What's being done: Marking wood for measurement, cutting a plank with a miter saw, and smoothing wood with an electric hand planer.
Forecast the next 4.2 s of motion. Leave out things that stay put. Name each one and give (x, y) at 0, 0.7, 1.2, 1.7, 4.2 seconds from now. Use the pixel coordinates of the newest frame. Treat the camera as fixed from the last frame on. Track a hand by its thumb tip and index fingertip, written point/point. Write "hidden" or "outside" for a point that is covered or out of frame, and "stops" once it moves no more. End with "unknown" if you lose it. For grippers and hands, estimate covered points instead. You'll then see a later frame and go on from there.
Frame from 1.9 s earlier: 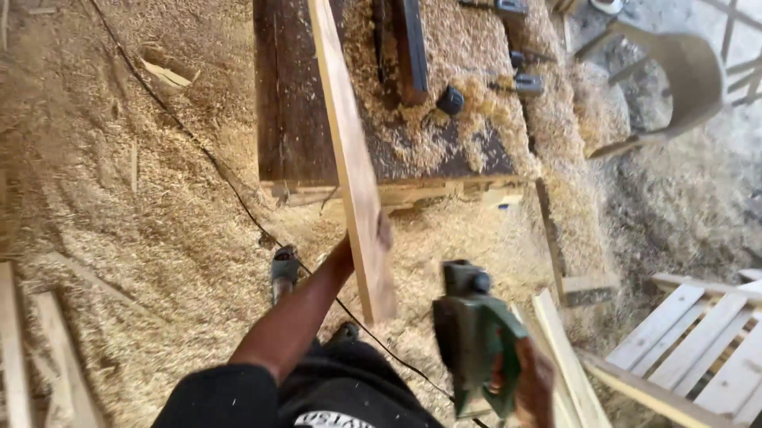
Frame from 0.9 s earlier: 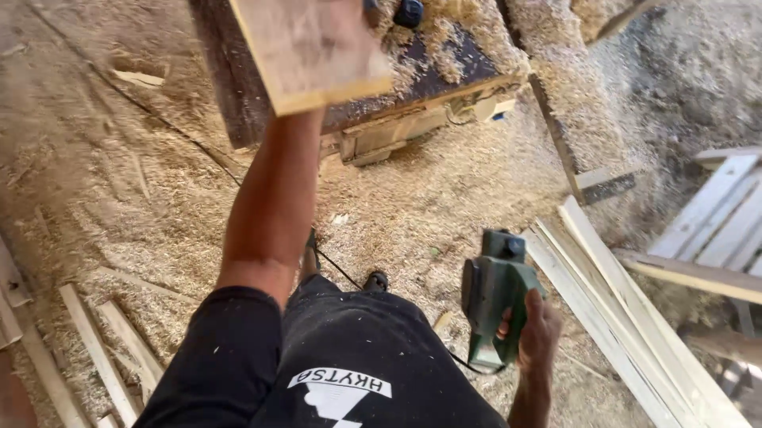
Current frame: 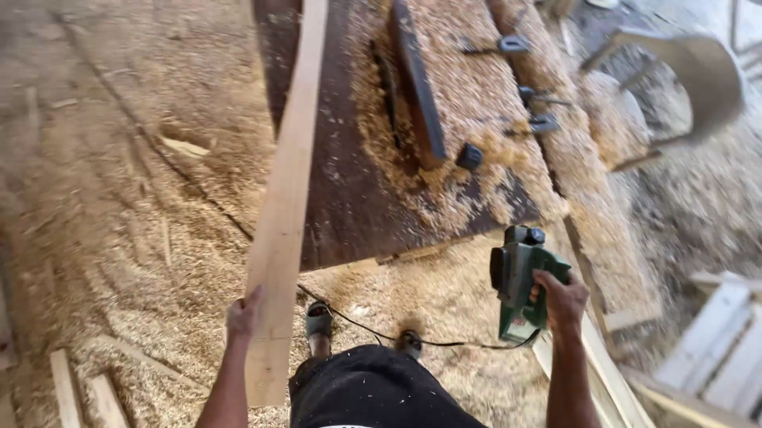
long pale wooden plank: (289, 184) (297, 213) (292, 235) (298, 231) outside
green electric hand planer: (526, 282) (526, 190) stops
left hand: (260, 284)/(259, 293) (304, 334)/(307, 347) (322, 339)/(310, 357) (333, 333)/(324, 344) outside/(462, 427)
right hand: (539, 270)/(544, 269) (576, 163)/(574, 163) (529, 248)/(517, 255) (540, 239)/(530, 251) unknown

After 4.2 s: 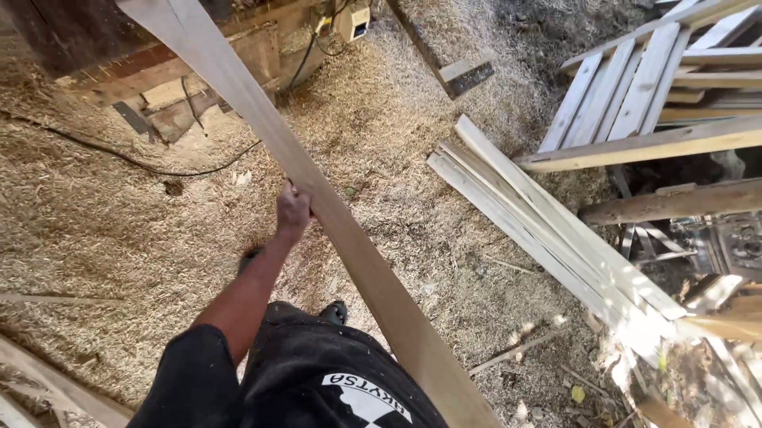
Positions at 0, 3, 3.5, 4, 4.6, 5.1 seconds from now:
long pale wooden plank: (327, 208) (297, 120) (298, 99) (274, 50) (261, 40) outside
left hand: (309, 180)/(301, 178) (278, 114)/(242, 83) (241, 59)/(206, 27) (204, 3)/outside (239, 67)/(207, 39) outside

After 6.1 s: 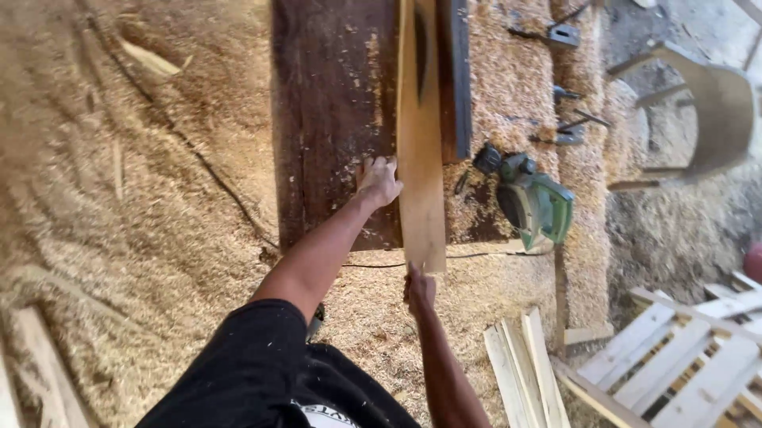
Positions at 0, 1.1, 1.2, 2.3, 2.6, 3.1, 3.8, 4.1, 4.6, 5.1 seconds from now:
long pale wooden plank: (425, 95) (449, 1) (451, 3) outside outside outside outside outside outside outside
thin tapered wood strip: hidden (422, 46) (422, 46) (422, 46) (422, 46) (422, 46) outside outside outside outside
left hand: (398, 188)/(392, 160) (104, 278)/(93, 276) (71, 257)/(61, 255) outside outside outside outside outside outside outside
right hand: (412, 264)/(407, 281) (419, 198)/(413, 207) (416, 202)/(409, 211) outside outside outside outside outside outside outside

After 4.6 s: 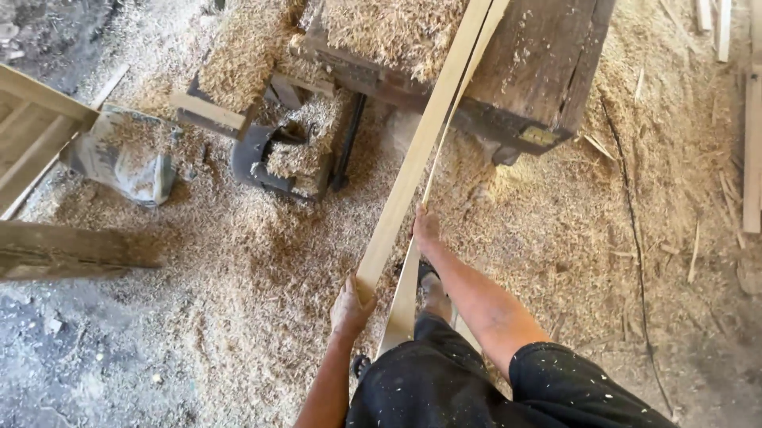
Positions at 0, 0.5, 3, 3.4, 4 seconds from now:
long pale wooden plank: (435, 113) (384, 225) outside stops
thin tapered wood strip: (438, 149) (482, 199) (726, 7) hidden hidden
left hand: (376, 298)/(349, 272) outside outside outside outside
right hand: (418, 201)/(415, 214) (481, 241)/(461, 253) unknown

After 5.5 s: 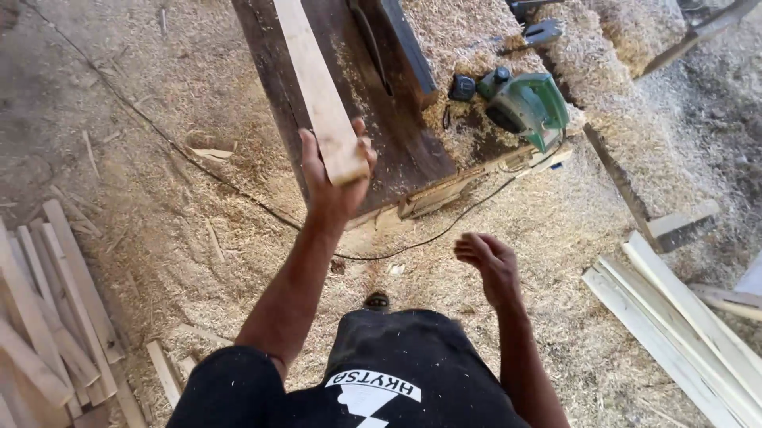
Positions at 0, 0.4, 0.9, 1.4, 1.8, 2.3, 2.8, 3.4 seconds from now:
long pale wooden plank: (310, 65) (314, 92) (309, 122) (316, 145) (328, 113) (366, 181) (385, 218) (316, 171)
green electric hand planer: (524, 105) (524, 105) (524, 105) (524, 105) (509, 128) (465, 288) (426, 329) (478, 92)
left hand: (307, 131)/(348, 114) (341, 192)/(351, 198) (361, 275)/(367, 280) (360, 279)/(371, 281) (378, 256)/(390, 264) (388, 255)/(403, 259) (397, 266)/(409, 266) (358, 371)/(365, 368)
right hand: (473, 238)/(461, 236) (543, 222)/(537, 223) (530, 195)/(545, 174) (561, 127)/(560, 140) (502, 120)/(507, 121) (473, 286)/(478, 286) (431, 352)/(437, 343) (471, 113)/(482, 96)

